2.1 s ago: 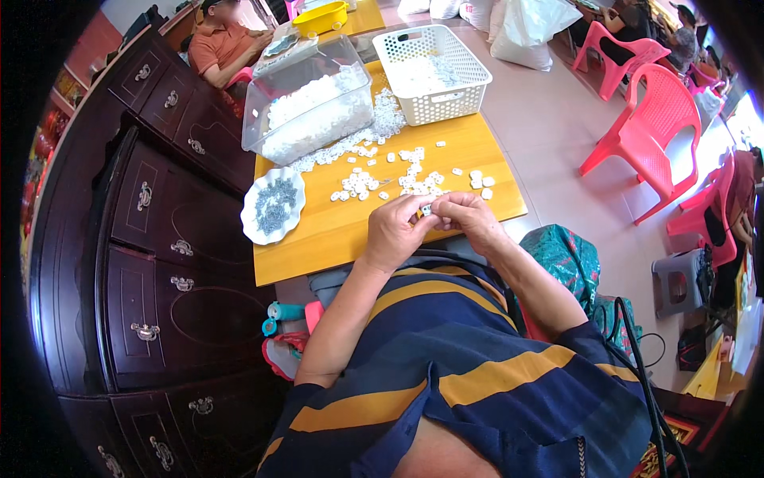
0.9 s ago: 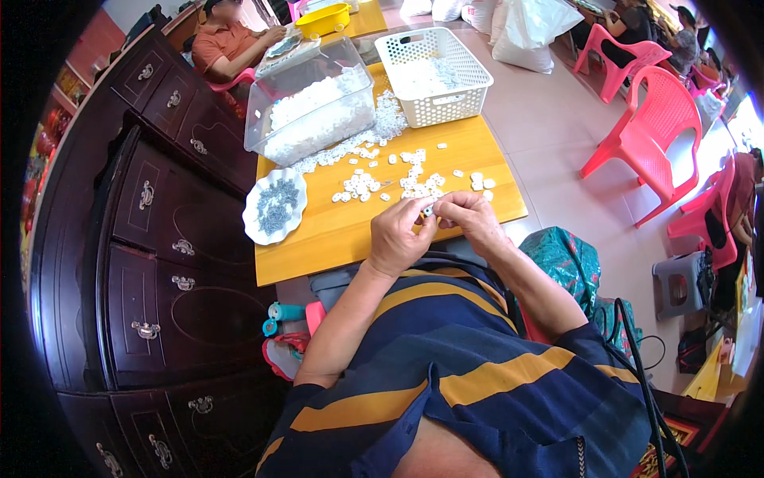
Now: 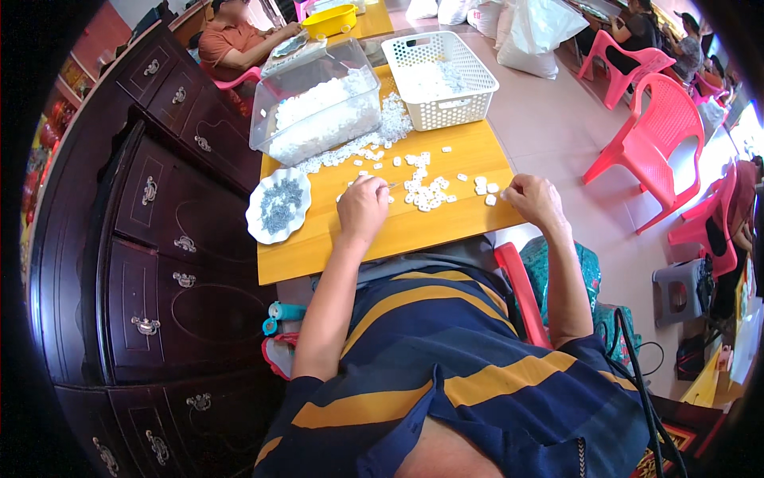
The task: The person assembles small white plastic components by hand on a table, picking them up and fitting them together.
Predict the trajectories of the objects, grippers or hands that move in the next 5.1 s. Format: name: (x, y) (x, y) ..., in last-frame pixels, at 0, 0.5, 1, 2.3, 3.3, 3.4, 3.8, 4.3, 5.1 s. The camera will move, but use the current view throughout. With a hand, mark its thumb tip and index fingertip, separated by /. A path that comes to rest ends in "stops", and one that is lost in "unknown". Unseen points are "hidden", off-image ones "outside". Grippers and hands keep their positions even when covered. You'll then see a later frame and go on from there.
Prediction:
left hand: (386, 188)/(384, 188) (390, 182)/(388, 182) (389, 177)/(384, 179) (431, 211)/(427, 215) (415, 201)/(420, 210) (413, 201)/(417, 210) (413, 200)/(415, 209) (413, 202)/(416, 209) (420, 204)/(422, 209)
right hand: (508, 192)/(513, 193) (505, 190)/(511, 187) (508, 173)/(510, 166) (440, 211)/(442, 213) (445, 189)/(449, 189) (443, 188)/(446, 186) (446, 186)/(449, 184) (440, 194)/(446, 191) (437, 204)/(432, 200)

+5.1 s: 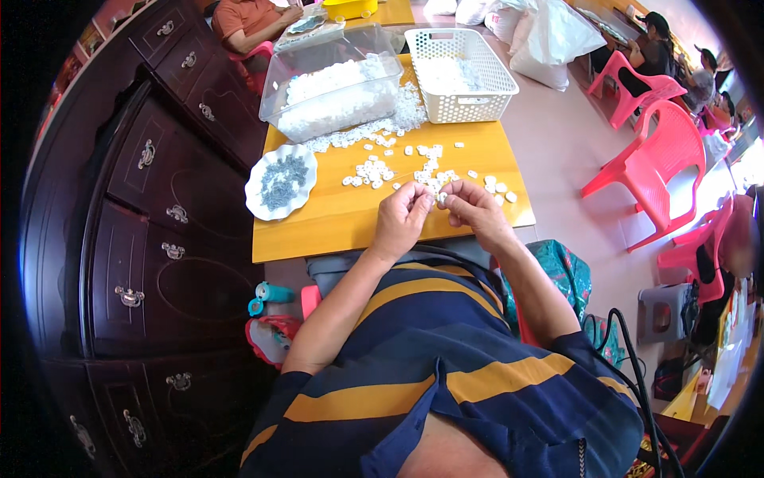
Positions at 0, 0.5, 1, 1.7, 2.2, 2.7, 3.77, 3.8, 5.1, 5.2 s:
small white plastic insert: hidden hidden hidden hidden hidden (440, 204) (469, 185) (472, 182) (445, 202) (443, 203)
right hand: (447, 197)/(442, 193) (456, 206)/(458, 204) (465, 193)/(464, 189) (465, 189)/(471, 187) (447, 201)/(446, 197) (446, 203)/(448, 202) (468, 189)/(469, 185) (474, 184)/(474, 180) (449, 203)/(447, 199) (447, 204)/(446, 200)

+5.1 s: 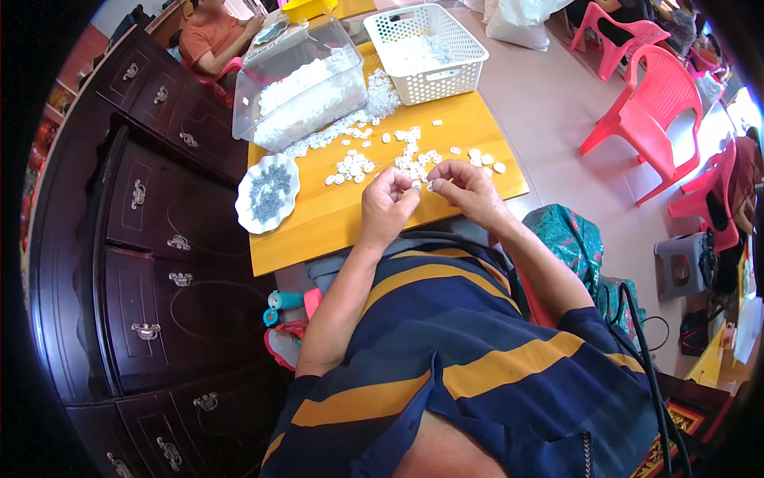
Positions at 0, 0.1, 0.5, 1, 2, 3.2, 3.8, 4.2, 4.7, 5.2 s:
white plastic buckle piece: (417, 184) (415, 185) (427, 193) (450, 209) (414, 190) (411, 187) (414, 190) (419, 188) (415, 192) (415, 193)
small white plastic insert: (430, 184) (428, 185) (432, 176) (434, 172) (440, 165) (418, 186) hidden hidden hidden hidden
left hand: (416, 188)/(411, 189) (414, 189)/(410, 190) (422, 192)/(424, 194) (448, 210)/(446, 205) (408, 198)/(420, 180) (406, 190)/(409, 182) (411, 191)/(413, 186) (426, 201)/(422, 181) (424, 199)/(421, 180) (421, 196)/(421, 179)
right hand: (434, 184)/(432, 181) (433, 186)/(431, 182) (437, 172)/(433, 170) (436, 161)/(432, 160) (445, 163)/(442, 159) (424, 188)/(423, 181) (422, 191)/(419, 188) (425, 183)/(419, 188) (425, 185)/(422, 194) (425, 188)/(422, 194)

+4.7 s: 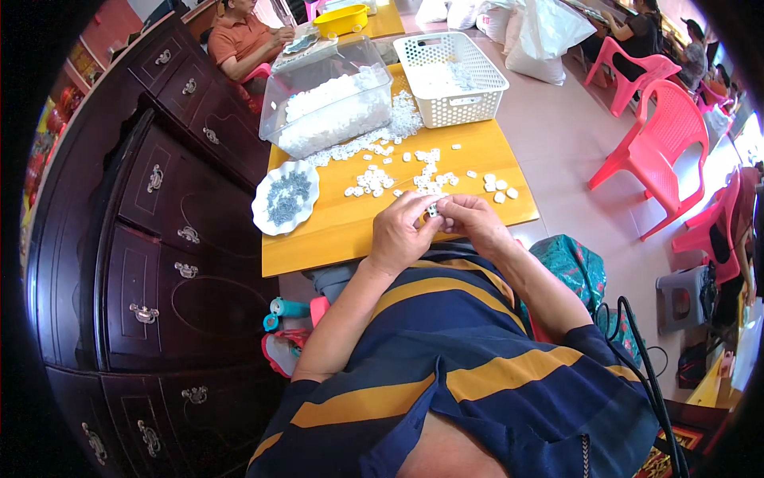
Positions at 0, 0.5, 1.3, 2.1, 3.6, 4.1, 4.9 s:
white plastic buckle piece: (432, 209) (432, 210) (499, 198) (506, 201) stops
left hand: (440, 217)/(438, 198) (438, 213)/(439, 197) (435, 190)/(434, 191) (439, 184)/(436, 186) (436, 174)/(434, 175) stops
right hand: (442, 204)/(438, 212) (441, 206)/(437, 212) (508, 197)/(514, 200) (502, 182)/(506, 186) unknown

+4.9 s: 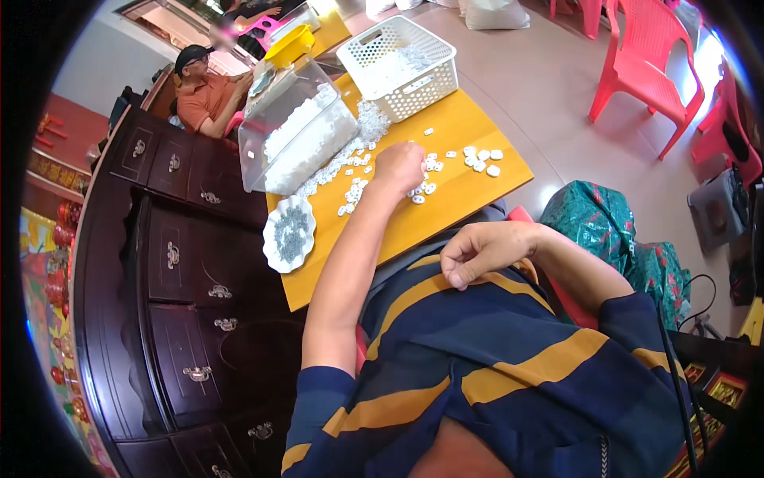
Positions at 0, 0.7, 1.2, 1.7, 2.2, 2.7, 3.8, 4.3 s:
left hand: (419, 165)/(419, 167) (415, 166)/(417, 168) (414, 167)/(416, 168) (422, 165)/(424, 165) (431, 187)/(429, 183) (440, 219)/(437, 218) (423, 208)/(423, 214) (402, 204)/(405, 206)
right hand: (452, 285)/(457, 289) (442, 272)/(448, 277) (442, 264)/(446, 270) (446, 258)/(451, 265) (448, 211)/(451, 221) (449, 214)/(452, 225) (448, 214)/(453, 217) (432, 161)/(437, 161)

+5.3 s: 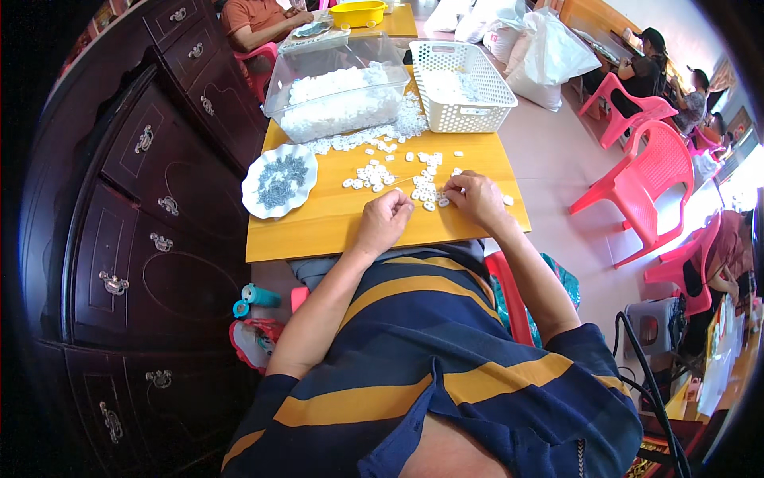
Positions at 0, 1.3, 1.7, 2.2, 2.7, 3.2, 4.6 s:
small white plastic insert: hidden (433, 219) (430, 221) (452, 201) (455, 199) (444, 205) (446, 206)
left hand: (409, 205)/(408, 209) (424, 214)/(426, 216) (426, 215)/(426, 216) (421, 210)/(424, 199) (428, 210)/(425, 206) (415, 203)/(415, 201) (437, 247)/(436, 250)
right hand: (450, 194)/(451, 192) (437, 220)/(441, 213) (435, 221)/(443, 217) (455, 202)/(461, 199) (458, 199)/(463, 195) (447, 207)/(452, 202) (450, 206)/(454, 202)

